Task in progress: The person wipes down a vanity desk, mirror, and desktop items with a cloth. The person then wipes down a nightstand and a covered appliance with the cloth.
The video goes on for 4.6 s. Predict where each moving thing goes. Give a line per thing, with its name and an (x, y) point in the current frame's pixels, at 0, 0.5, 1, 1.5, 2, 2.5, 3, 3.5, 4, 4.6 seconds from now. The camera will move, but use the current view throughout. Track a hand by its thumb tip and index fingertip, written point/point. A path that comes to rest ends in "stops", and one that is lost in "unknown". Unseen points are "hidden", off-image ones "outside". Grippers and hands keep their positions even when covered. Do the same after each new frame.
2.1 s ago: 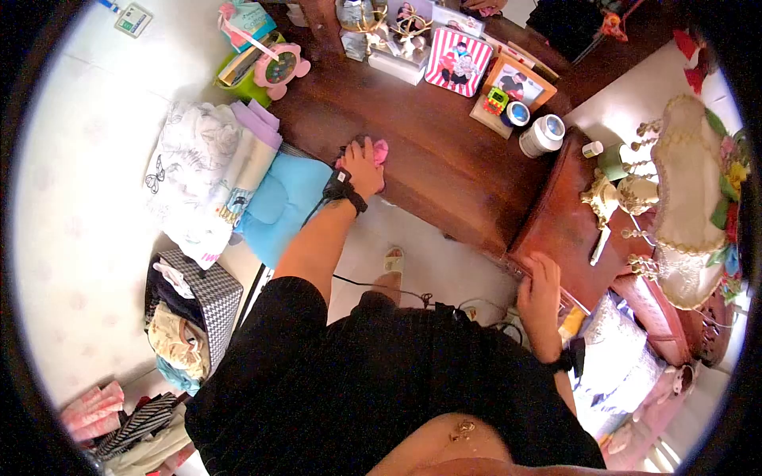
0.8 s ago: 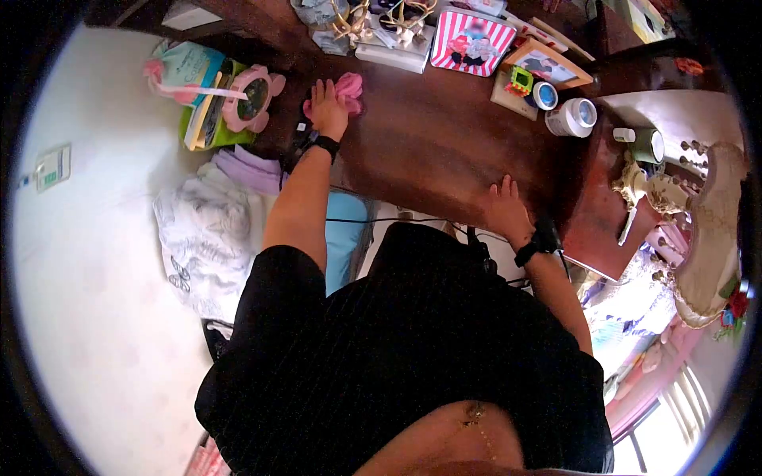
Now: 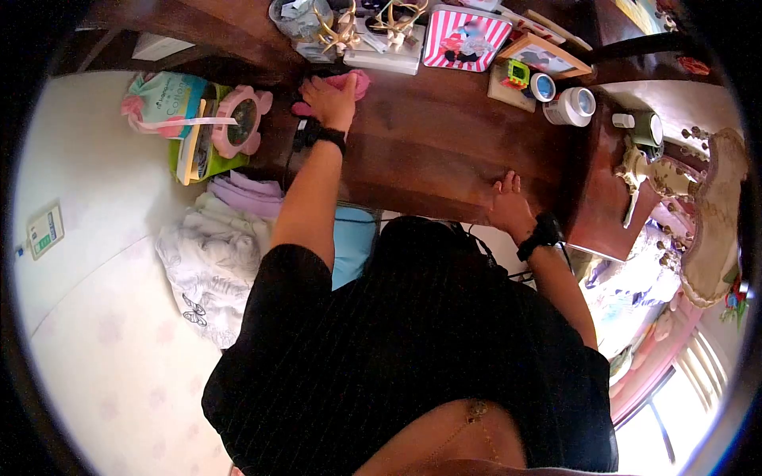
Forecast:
pink and grey cleaning cloth: (343, 87) (374, 98) (467, 98) (371, 117) (421, 130) (302, 135) (336, 178) (346, 186) (355, 184) (391, 168)
pink round toy with ears and a clear window: (240, 121) (240, 121) (240, 121) (240, 121) (240, 121) (240, 121) (240, 121) (240, 125) (297, 122) (386, 152)
left hand: (352, 79)/(314, 78) (391, 94)/(377, 80) (476, 101)/(475, 79) (367, 113)/(350, 91) (445, 146)/(442, 120) (303, 130)/(277, 120) (360, 174)/(331, 159) (244, 147)/(212, 153) (302, 149)/(282, 141) (393, 175)/(384, 168)
right hand: (488, 204)/(502, 183) (493, 205)/(501, 185) (497, 202)/(502, 181) (496, 207)/(503, 182) (490, 199)/(501, 184) (489, 201)/(502, 182) (483, 197)/(499, 183) (424, 196)/(414, 174) (383, 193)/(375, 184) (394, 184)/(389, 163)

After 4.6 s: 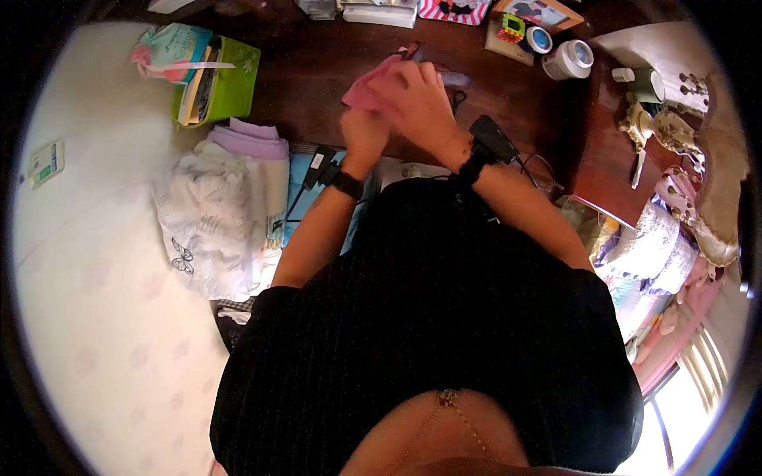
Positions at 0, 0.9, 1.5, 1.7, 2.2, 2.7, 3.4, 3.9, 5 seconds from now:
pink and grey cleaning cloth: (381, 86) (378, 64) (405, 82) (405, 87) (417, 61) (395, 76) (445, 90) (432, 45) (482, 13)
pink round toy with ears and a clear window: (383, 95) (385, 100) (386, 70) (381, 74) (369, 81) (367, 59) (318, 42) (350, 38) (378, 60)
left hand: (387, 109)/(379, 103) (392, 106)/(381, 88) (386, 92)/(373, 80) (381, 90)/(367, 81) (370, 89)/(362, 78) (358, 67)/(355, 60) (294, 49)/(296, 37) (331, 52)/(324, 33) (342, 73)/(342, 43)
right hand: (385, 105)/(379, 82) (382, 71)/(391, 59) (399, 76)/(400, 79) (402, 80)/(407, 76) (420, 59)/(417, 45) (384, 105)/(379, 78) (442, 88)/(440, 79) (413, 55)/(423, 46) (461, 26)/outside

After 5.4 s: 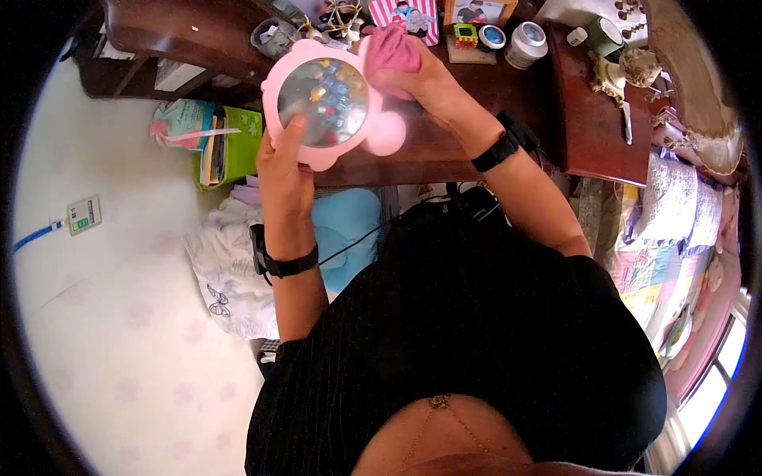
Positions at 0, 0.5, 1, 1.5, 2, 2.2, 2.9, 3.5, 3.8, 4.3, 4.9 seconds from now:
pink and grey cleaning cloth: (392, 55) (367, 66) (367, 75) (387, 119) (409, 128) (414, 125) (353, 125) (233, 96) (245, 84) (243, 98) (117, 44)
pink round toy with ears and a clear window: (324, 102) (315, 111) (297, 110) (286, 124) (253, 141) (252, 139) (236, 151) stops
left hand: (299, 119)/(297, 99) (294, 126)/(289, 111) (278, 124)/(267, 105) (280, 132)/(275, 129) (257, 136)/(246, 141) (253, 137)/(243, 143) (330, 120)/(336, 115) (230, 95)/(231, 94) (263, 83)/(264, 88) (230, 99)/(235, 92) unknown
right hand: (375, 73)/(379, 42) (347, 91)/(361, 52) (356, 92)/(352, 88) (377, 118)/(376, 121) (400, 129)/(398, 130) (406, 129)/(404, 130) (356, 147)/(353, 120) (402, 137)/(396, 133) (417, 140)/(410, 137) (413, 139)/(405, 134) (377, 116)/(370, 109)

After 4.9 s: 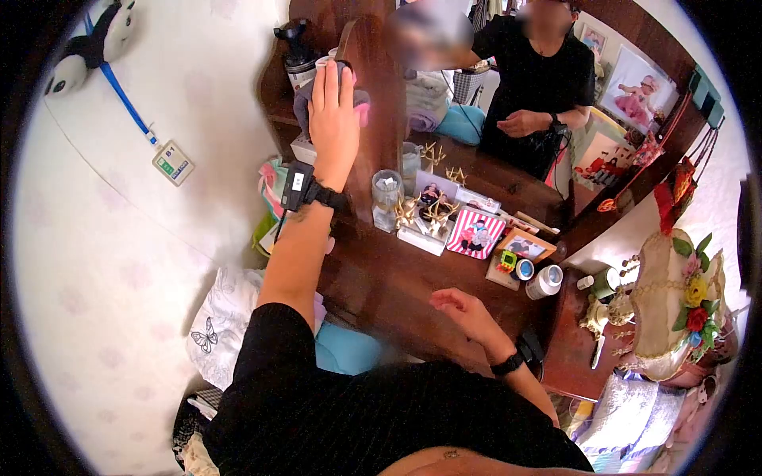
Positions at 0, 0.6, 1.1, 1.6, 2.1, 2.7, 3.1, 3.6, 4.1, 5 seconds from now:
pink and grey cleaning cloth: (333, 105) (347, 47) (361, 114) (332, 162) (266, 44) (280, 38) (280, 31) (259, 64) (257, 98) (298, 140)
left hand: (357, 103)/(349, 70) (377, 36)/(365, 14) (379, 129)/(377, 126) (343, 176)/(354, 154) (259, 31)/(257, 21) (287, 19)/(289, 23) (278, 24)/(279, 34) (258, 63)/(257, 80) (265, 102)/(264, 106) (299, 128)/(292, 118)
right hand: (439, 305)/(435, 297) (454, 317)/(450, 309) (460, 335)/(451, 326) (461, 328)/(453, 320) (444, 303)/(440, 293) (453, 296)/(449, 289) (458, 302)/(448, 294) (438, 310)/(434, 303) (431, 321)/(423, 314) (429, 327)/(417, 319)

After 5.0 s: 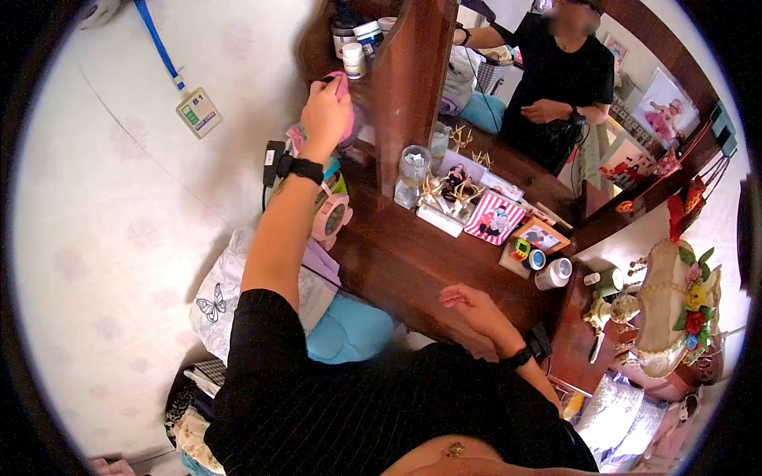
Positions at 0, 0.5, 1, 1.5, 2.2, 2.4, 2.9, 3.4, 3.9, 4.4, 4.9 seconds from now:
pink and grey cleaning cloth: (341, 102) (338, 68) (331, 98) (361, 136) (373, 160) (376, 168) (439, 234) (527, 265) (556, 130) (573, 196) (580, 136)
left hand: (344, 90)/(336, 79) (349, 71)/(334, 65) (333, 86)/(322, 84) (370, 143)/(368, 135) (377, 162)/(371, 153) (380, 167)/(373, 152) (441, 215)/(437, 214) (513, 265)/(514, 258) (443, 273)/(448, 274) (426, 277)/(431, 280) (427, 272)/(432, 275)
right hand: (455, 304)/(444, 295) (469, 308)/(459, 299) (456, 310)/(449, 299) (454, 311)/(447, 302) (462, 318)/(453, 312) (470, 320)/(459, 312) (490, 311)/(490, 298) (519, 269)/(538, 245) (570, 136)/(575, 108) (567, 210)/(573, 182) (581, 143)/(593, 119)

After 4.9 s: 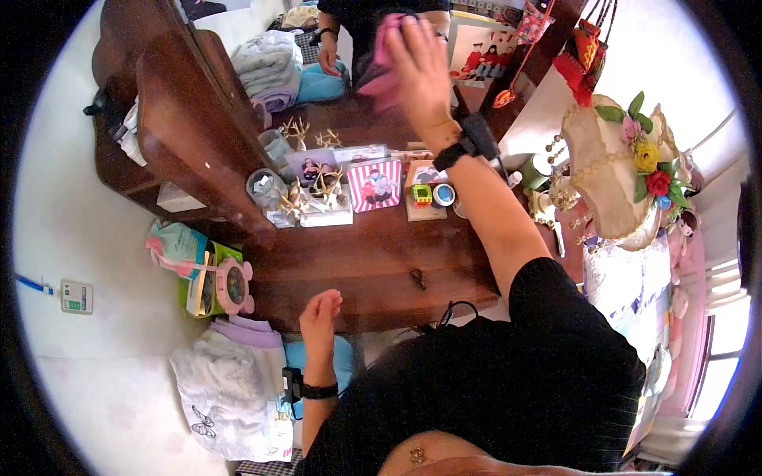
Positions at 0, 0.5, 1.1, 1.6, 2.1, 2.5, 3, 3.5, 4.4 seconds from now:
pink and grey cleaning cloth: (389, 59) (374, 70) (378, 135) (369, 98) (376, 112) (377, 110) (364, 101) (377, 123) (375, 123)
left hand: (326, 296)/(335, 293) (322, 299)/(330, 297) (327, 299)/(335, 297) (332, 288)/(340, 286) (325, 295)/(333, 292) (327, 294)/(335, 292) (335, 294)/(342, 291) (341, 294)/(347, 292) (342, 291)/(349, 290)
right hand: (398, 67)/(393, 30) (387, 86)/(369, 53) (385, 137)/(360, 120) (378, 115)/(353, 89) (391, 121)/(371, 94) (390, 119)/(373, 90) (380, 110)/(362, 80) (386, 116)/(372, 86) (382, 107)/(369, 73)

